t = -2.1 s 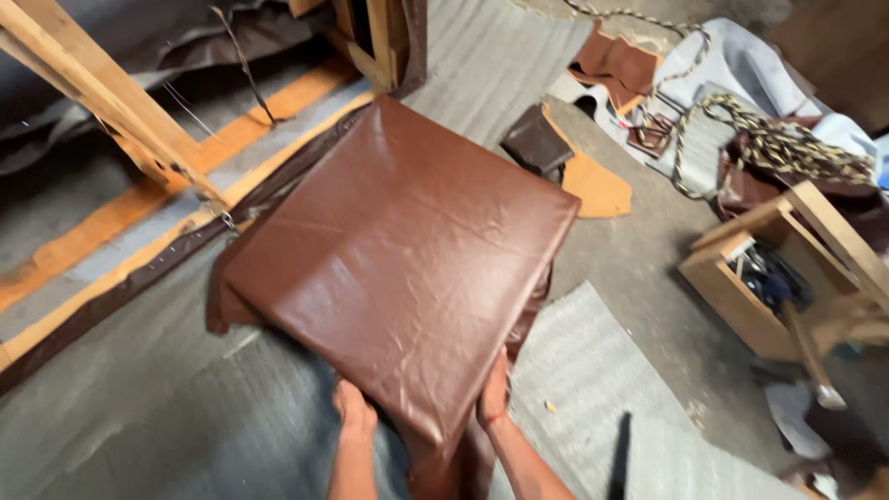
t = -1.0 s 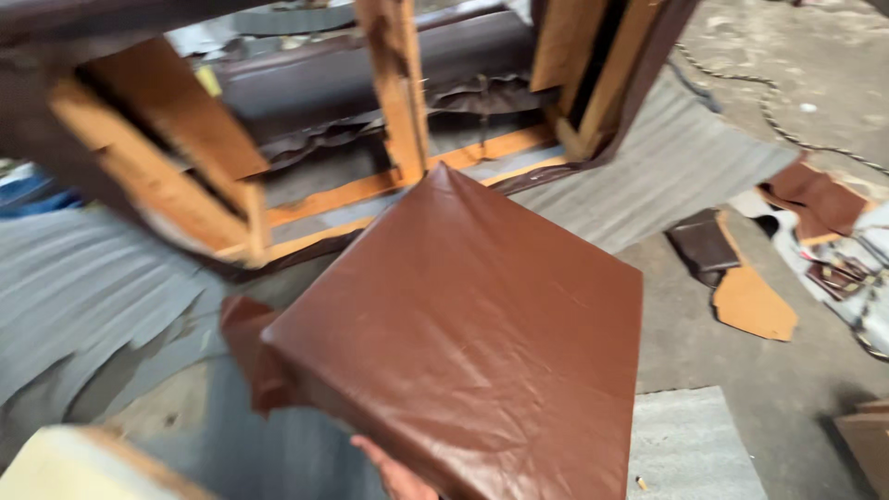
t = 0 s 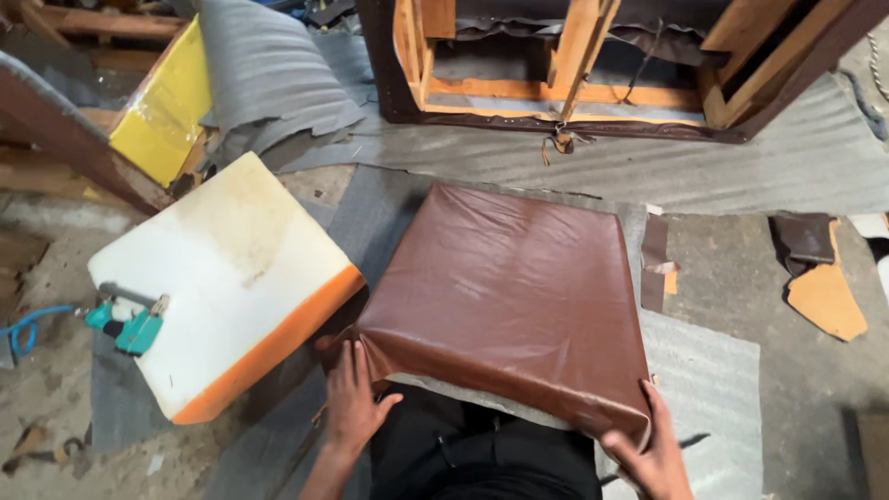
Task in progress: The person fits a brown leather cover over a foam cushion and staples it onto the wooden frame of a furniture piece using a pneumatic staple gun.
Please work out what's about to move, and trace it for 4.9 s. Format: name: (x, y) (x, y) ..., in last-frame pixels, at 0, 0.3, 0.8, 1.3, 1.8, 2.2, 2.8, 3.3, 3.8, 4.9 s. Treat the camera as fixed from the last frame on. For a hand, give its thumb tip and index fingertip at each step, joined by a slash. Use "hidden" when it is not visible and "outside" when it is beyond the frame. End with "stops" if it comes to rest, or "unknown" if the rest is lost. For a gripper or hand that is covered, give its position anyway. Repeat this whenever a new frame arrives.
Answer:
brown leather-covered seat cushion: (503, 306) (500, 308) (502, 306) (566, 331) (596, 350) (570, 341) (569, 334) (599, 343) (568, 316) (512, 249)
left hand: (398, 397)/(356, 347) (333, 394)/(335, 361) (292, 349)/(325, 346) (509, 389)/(501, 371) (481, 379)/(487, 371) (444, 323)/(453, 328) (433, 311)/(450, 321) (433, 329)/(446, 337) (469, 305)/(451, 278) (414, 339)/(391, 331)
right hand: (616, 431)/(653, 386) (620, 444)/(654, 405) (658, 433)/(642, 407) (784, 319)/(762, 307) (749, 323)/(759, 313) (490, 236)/(494, 234) (464, 297)/(478, 306) (444, 275)/(437, 246) (548, 362)/(532, 328) (597, 217)/(618, 194)

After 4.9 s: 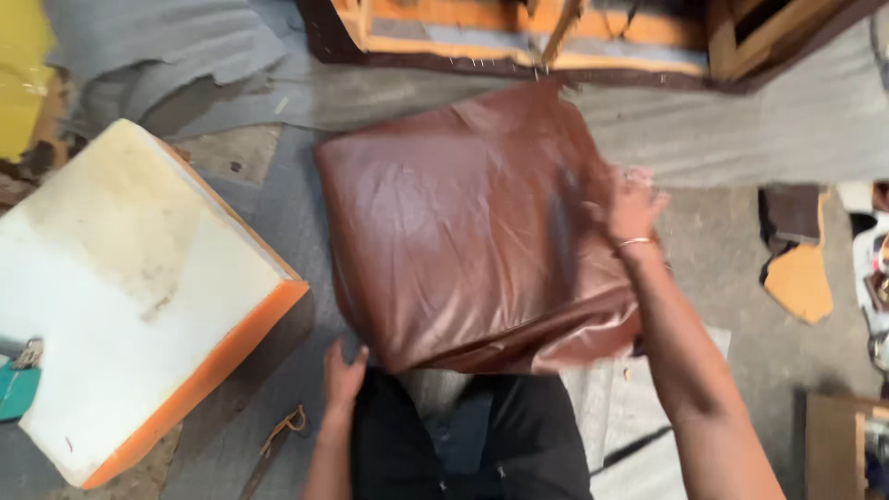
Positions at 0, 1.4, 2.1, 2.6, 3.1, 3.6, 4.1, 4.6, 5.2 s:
brown leather-covered seat cushion: (479, 236) (473, 255) (509, 203) (553, 275) (545, 284) (528, 256) (524, 239) (528, 237) (566, 255)
left hand: (367, 344)/(340, 333) (425, 322)/(413, 285) (357, 257)/(372, 244) (290, 327)/(263, 278) (388, 336)/(387, 273) (315, 317)/(318, 289) (262, 314)/(213, 282) (251, 303)/(250, 286) (425, 413)/(419, 419)
right hand: (580, 204)/(607, 174) (494, 343)/(506, 339) (522, 269)/(490, 258) (480, 260)/(486, 238) (403, 287)/(395, 275) (353, 262)/(363, 239) (391, 249)/(392, 233) (334, 244)/(346, 218) (506, 278)/(507, 253)

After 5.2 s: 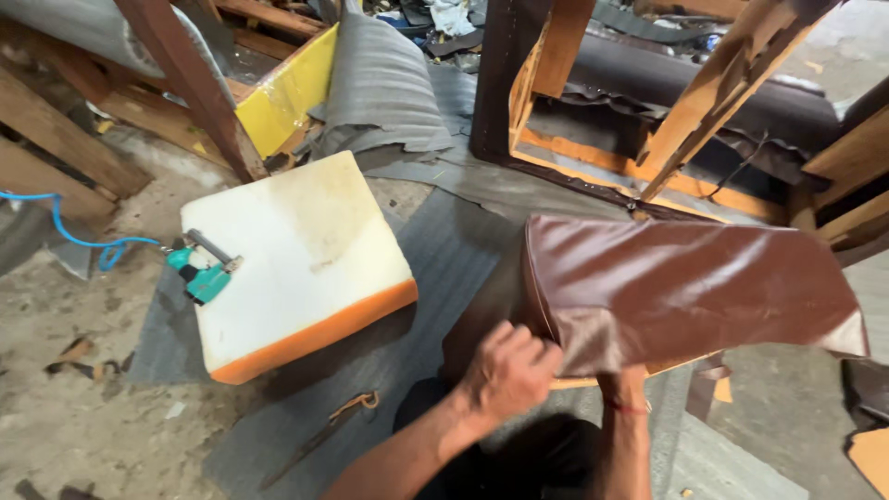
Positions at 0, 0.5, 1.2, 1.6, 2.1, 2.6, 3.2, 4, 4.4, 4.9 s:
brown leather-covered seat cushion: (667, 299) (680, 391) (677, 407) (669, 412) (680, 415) (676, 405) (663, 399) (650, 402) (658, 402) (662, 401)
left hand: (544, 365)/(539, 367) outside (488, 419)/(506, 365) (512, 424)/(523, 380) outside/(578, 494) outside outside (499, 402)/(504, 380) (509, 409)/(517, 382) (511, 419)/(519, 392)
right hand: (601, 328)/(605, 311) outside/(651, 485) (646, 495)/(652, 465) outside/(662, 477) outside (682, 487)/(690, 456) (648, 443)/(647, 416) (640, 433)/(636, 409) (638, 432)/(632, 410) (649, 441)/(643, 420)

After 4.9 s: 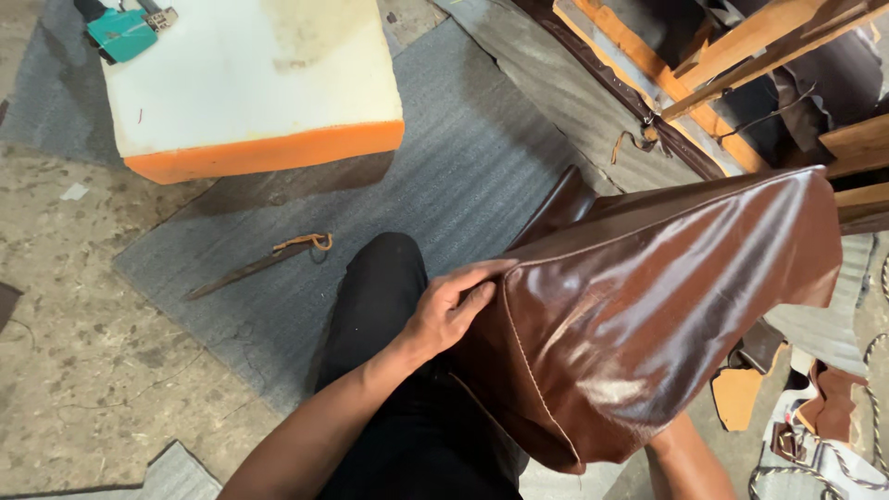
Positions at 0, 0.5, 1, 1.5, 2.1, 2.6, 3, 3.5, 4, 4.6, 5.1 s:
brown leather-covered seat cushion: (646, 308) (647, 320) (640, 319) (649, 318) (641, 321) (632, 323) (629, 318) (632, 315) (623, 329) (629, 259) (628, 275)
left hand: (493, 287)/(508, 264) (506, 342)/(500, 311) (498, 369)/(495, 355) (498, 345)/(496, 289) (525, 353)/(543, 294) (474, 325)/(507, 232) (475, 315)/(500, 235) (494, 341)/(518, 279) (484, 336)/(507, 292) (483, 333)/(464, 269) (444, 278)/(418, 234)
right hand: (606, 338)/(603, 319) (650, 382)/(644, 363) (657, 387)/(649, 370) (677, 374)/(667, 350) (636, 408)/(624, 384) (594, 373)/(582, 352) (583, 371)/(570, 350) (649, 394)/(635, 363) (612, 405)/(606, 386) (631, 303)/(624, 283) (627, 333)/(617, 307)

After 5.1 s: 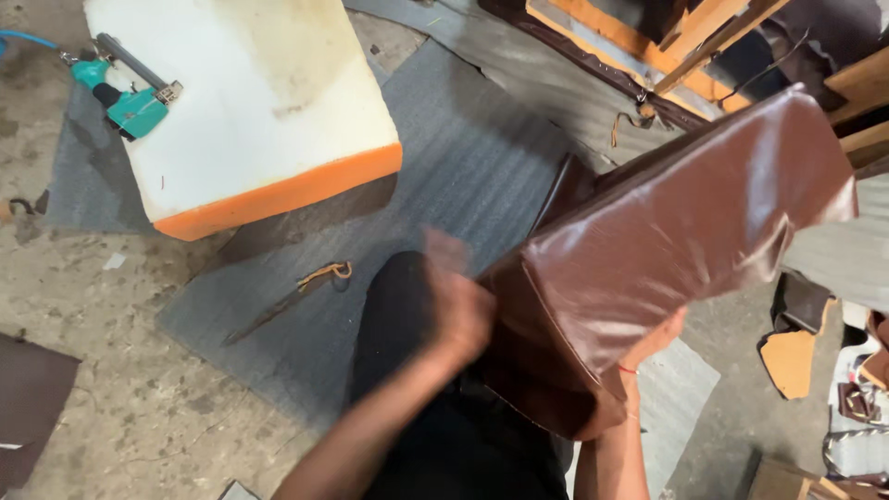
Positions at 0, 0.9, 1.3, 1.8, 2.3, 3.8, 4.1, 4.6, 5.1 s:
brown leather-covered seat cushion: (653, 250) (625, 362) (634, 361) (613, 355) (609, 364) (650, 220) (662, 224) (639, 224) (638, 229)
left hand: (467, 283)/(434, 244) (522, 395)/(553, 351) (638, 419)/(673, 394) (656, 446)/(679, 420) (512, 300)/(486, 286) (652, 307)/(684, 273) (640, 267)/(677, 238) (571, 278)/(606, 265) (717, 318)/(784, 285)
right hand: (662, 308)/(647, 284) outside/(647, 483) outside/(628, 489) outside/(619, 482) outside/(607, 490) (679, 294)/(667, 285) (575, 265)/(600, 243) (559, 291)/(600, 257) (640, 297)/(677, 272)

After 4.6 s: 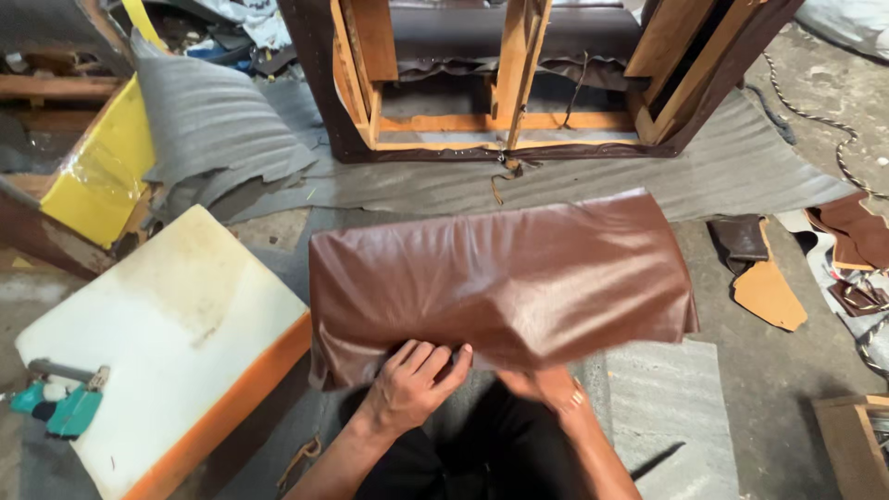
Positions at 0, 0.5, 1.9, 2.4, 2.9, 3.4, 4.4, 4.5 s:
brown leather-covered seat cushion: (500, 287) (493, 296) (490, 288) (480, 305) (506, 315) (515, 303) (481, 428) (484, 426)
left hand: (448, 377)/(468, 350) (574, 347)/(595, 297) (547, 347)/(554, 324) (553, 367)/(571, 339) (532, 287)/(500, 231) (387, 250)/(342, 204) (308, 449)/(338, 430) (306, 447)/(334, 430)
right hand: (489, 372)/(503, 323) (555, 339)/(565, 303) (590, 256)/(603, 207) (572, 271)/(598, 220) (540, 276)/(542, 232) (542, 264)/(541, 223) (668, 418)/(637, 410) (662, 414)/(629, 405)

